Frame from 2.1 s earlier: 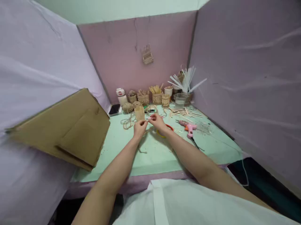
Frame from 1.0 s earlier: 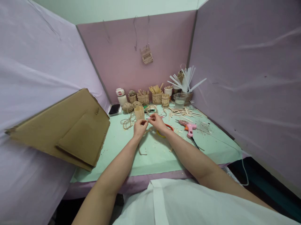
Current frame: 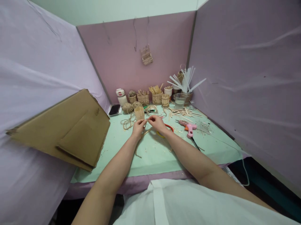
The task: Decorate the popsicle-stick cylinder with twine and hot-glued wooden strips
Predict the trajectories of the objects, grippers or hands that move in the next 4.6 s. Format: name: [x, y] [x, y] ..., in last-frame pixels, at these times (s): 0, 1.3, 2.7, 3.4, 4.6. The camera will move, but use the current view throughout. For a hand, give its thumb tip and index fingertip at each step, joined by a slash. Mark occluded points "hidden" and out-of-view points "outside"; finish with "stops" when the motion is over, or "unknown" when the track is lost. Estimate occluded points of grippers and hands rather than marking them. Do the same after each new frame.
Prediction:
length of jute twine: [140, 141] [140, 139] [140, 142] [131, 126] [130, 114]
left hand: [148, 120]/[147, 121] [148, 119]/[146, 122] [151, 123]/[151, 122] [139, 127]/[136, 128] [127, 110]/[128, 111]
right hand: [149, 120]/[148, 121] [147, 120]/[147, 121] [155, 116]/[152, 113] [144, 123]/[144, 126] [149, 110]/[149, 114]

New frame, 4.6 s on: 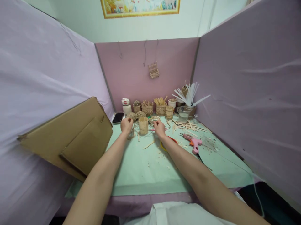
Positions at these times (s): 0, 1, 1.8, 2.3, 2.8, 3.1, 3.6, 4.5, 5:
length of jute twine: [134, 124] [142, 126] [141, 126] [138, 131] [136, 119] [136, 140] [137, 145] [138, 146] [138, 147]
left hand: [132, 119]/[133, 120] [141, 125]/[142, 127] [141, 127]/[143, 128] [138, 124]/[139, 125] [132, 112]/[133, 114] [137, 124]/[138, 126] [147, 136]/[146, 137] [146, 135]/[143, 136] [144, 133]/[141, 134]
right hand: [154, 121]/[153, 125] [146, 126]/[146, 127] [144, 126]/[142, 127] [148, 125]/[146, 125] [151, 121]/[150, 121] [145, 132]/[143, 133] [146, 133]/[146, 131] [150, 134]/[147, 135] [151, 133]/[148, 133]

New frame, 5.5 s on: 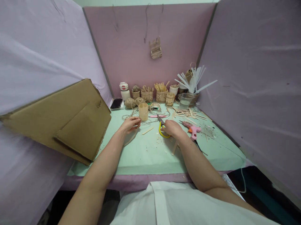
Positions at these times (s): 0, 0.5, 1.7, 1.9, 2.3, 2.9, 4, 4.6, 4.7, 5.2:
length of jute twine: [135, 134] [135, 133] [132, 131] [132, 132] [135, 132] [137, 132] [144, 123] [149, 125] stops
scissors with red and yellow handles: [163, 126] [162, 125] [149, 125] [149, 124] [149, 124] [150, 124] [161, 123] [163, 125] stops
left hand: [143, 119]/[140, 119] [140, 118]/[138, 118] [135, 113]/[132, 114] [135, 113]/[131, 113] [139, 115]/[136, 116] [142, 117]/[140, 117] [144, 120]/[142, 118] [152, 123]/[148, 121] [152, 123]/[148, 121] [150, 124]/[148, 124]
right hand: [163, 129]/[165, 127] [159, 127]/[163, 127] [149, 123]/[152, 128] [151, 120]/[154, 130] [149, 121]/[152, 129] [148, 124]/[152, 128] [158, 123]/[158, 121] [152, 122]/[152, 123] [153, 120]/[153, 122] [153, 119]/[154, 121]

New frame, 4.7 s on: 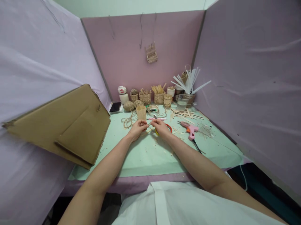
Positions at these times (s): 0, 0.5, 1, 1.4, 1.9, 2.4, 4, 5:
length of jute twine: [149, 126] [148, 125] [145, 124] [143, 124] [146, 148] [138, 147] [132, 142] [131, 144]
scissors with red and yellow handles: [162, 126] [162, 126] [162, 126] [162, 126] [162, 126] [157, 124] [149, 126] [148, 127]
left hand: [151, 125]/[147, 123] [149, 125]/[147, 125] [136, 128]/[133, 130] [132, 132]/[129, 133] [146, 123]/[146, 126] [147, 126]/[145, 126] [139, 121]/[140, 121] [140, 122]/[142, 122]
right hand: [151, 122]/[152, 124] [152, 121]/[152, 122] [162, 113]/[162, 115] [162, 113]/[163, 114] [147, 126]/[147, 127] [155, 124]/[154, 123] [149, 131]/[153, 128] [149, 131]/[153, 129]

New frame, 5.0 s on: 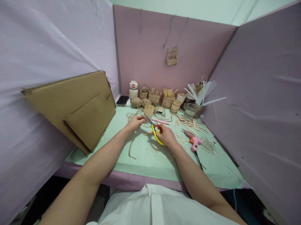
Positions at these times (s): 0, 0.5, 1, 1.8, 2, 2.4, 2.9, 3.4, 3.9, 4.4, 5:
length of jute twine: [133, 139] [136, 140] [141, 123] [154, 128] [156, 127] [149, 125] [142, 125] [146, 127] [146, 127] [146, 125] [149, 126]
scissors with red and yellow handles: [154, 127] [162, 124] [161, 123] [163, 123] [166, 122] [163, 122] [155, 127] [155, 127] [155, 127] [162, 124] [168, 125]
left hand: [147, 121]/[148, 121] [148, 118]/[146, 118] [137, 109]/[136, 109] [159, 130]/[161, 123] [158, 128]/[158, 128] [147, 116]/[146, 117] [141, 113]/[141, 112] [146, 117]/[146, 116] [147, 118]/[147, 116] [142, 112]/[141, 112] [143, 113]/[141, 112]
right hand: [153, 131]/[157, 131] [155, 124]/[159, 127] [152, 129]/[157, 129] [155, 127]/[158, 128] [157, 126]/[160, 126] [156, 123]/[161, 126] [152, 131]/[158, 133] [152, 130]/[157, 133] [152, 130]/[157, 133] [158, 123]/[161, 128] [169, 131]/[170, 129]

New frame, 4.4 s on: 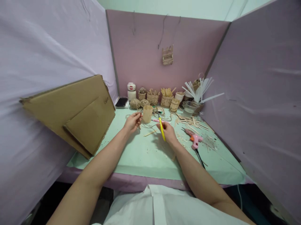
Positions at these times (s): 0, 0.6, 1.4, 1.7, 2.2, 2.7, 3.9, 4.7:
popsicle-stick cylinder: [147, 114] [147, 114] [147, 114] [147, 114] [147, 112] [148, 112] [145, 117] [146, 122]
length of jute twine: [146, 126] [149, 127] [150, 133] [147, 138] [144, 136] [152, 139] [141, 143] [143, 153]
scissors with red and yellow handles: [161, 124] [167, 124] [170, 127] stops
left hand: [141, 113]/[140, 113] [141, 114]/[139, 113] [152, 124]/[151, 125] [152, 123]/[151, 125] [154, 117]/[144, 107] [148, 115]/[147, 109] [144, 117]/[139, 105] [144, 118]/[146, 110]
right hand: [157, 124]/[160, 128] [169, 131]/[170, 128] [153, 124]/[152, 125] [156, 122]/[156, 125] [155, 125]/[156, 127] [156, 127]/[156, 128] [152, 131]/[152, 132] [150, 135]/[149, 135]

